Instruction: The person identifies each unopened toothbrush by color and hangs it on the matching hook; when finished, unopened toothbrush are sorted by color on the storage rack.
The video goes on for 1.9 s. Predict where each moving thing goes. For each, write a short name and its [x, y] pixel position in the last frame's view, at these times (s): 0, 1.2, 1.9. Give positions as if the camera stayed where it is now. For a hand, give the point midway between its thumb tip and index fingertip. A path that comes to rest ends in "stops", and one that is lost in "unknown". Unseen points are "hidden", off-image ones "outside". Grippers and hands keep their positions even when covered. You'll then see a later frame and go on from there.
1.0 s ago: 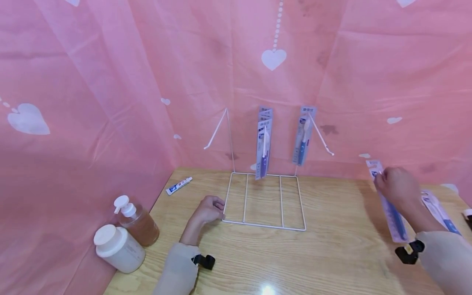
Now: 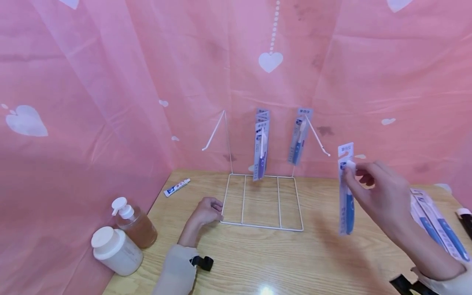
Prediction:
blue toothbrush in packaging: [347, 189] [324, 179] hidden
right hand: [357, 170] [333, 163] unknown

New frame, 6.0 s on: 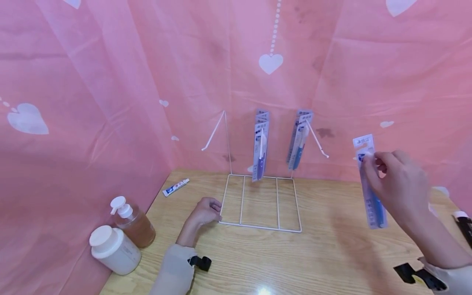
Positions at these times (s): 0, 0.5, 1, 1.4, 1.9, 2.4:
blue toothbrush in packaging: [370, 183] [354, 189] [334, 192] [323, 185] [309, 165] hidden
right hand: [378, 160] [368, 170] [345, 175] [332, 167] [322, 148] unknown

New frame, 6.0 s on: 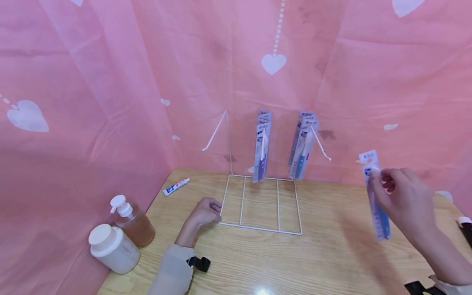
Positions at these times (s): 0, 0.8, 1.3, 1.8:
blue toothbrush in packaging: [375, 195] [334, 194] [321, 188] [304, 165]
right hand: [384, 178] [349, 177] [335, 171] [325, 157]

